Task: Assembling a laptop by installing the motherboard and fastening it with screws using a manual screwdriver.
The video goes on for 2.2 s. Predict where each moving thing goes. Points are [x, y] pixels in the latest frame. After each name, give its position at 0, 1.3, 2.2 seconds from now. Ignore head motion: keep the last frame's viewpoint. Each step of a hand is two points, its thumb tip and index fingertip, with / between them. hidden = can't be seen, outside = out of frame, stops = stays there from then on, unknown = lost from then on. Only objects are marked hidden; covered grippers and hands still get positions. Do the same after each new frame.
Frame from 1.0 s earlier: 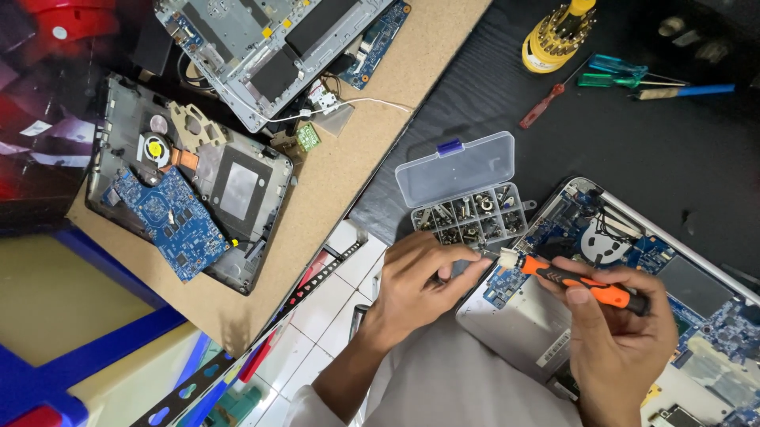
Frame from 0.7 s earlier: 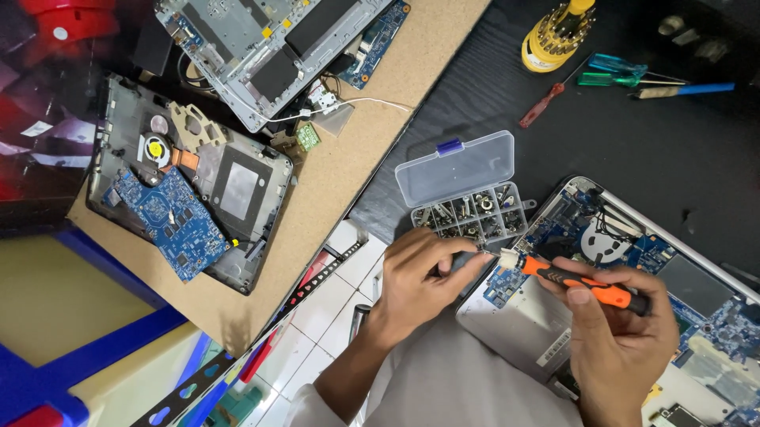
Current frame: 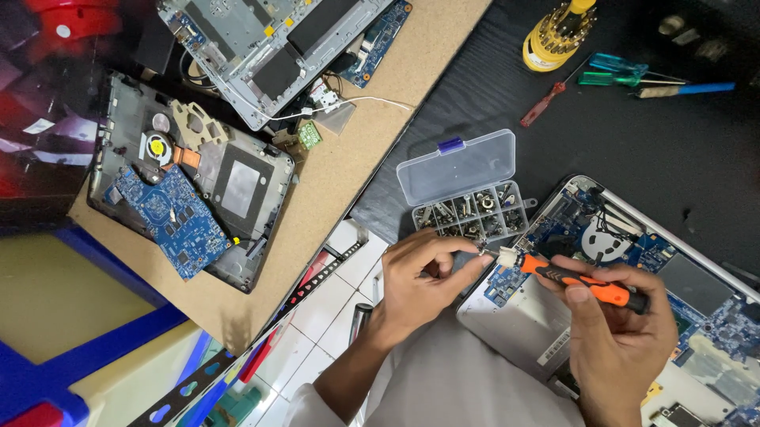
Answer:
orange and black screwdriver: [577, 281] [565, 278] [618, 298]
left hand: [488, 257]/[475, 252] [489, 266]/[486, 264] [498, 252]/[501, 256]
right hand: [579, 280]/[596, 281] [552, 280]/[576, 272] [609, 296]/[630, 295]

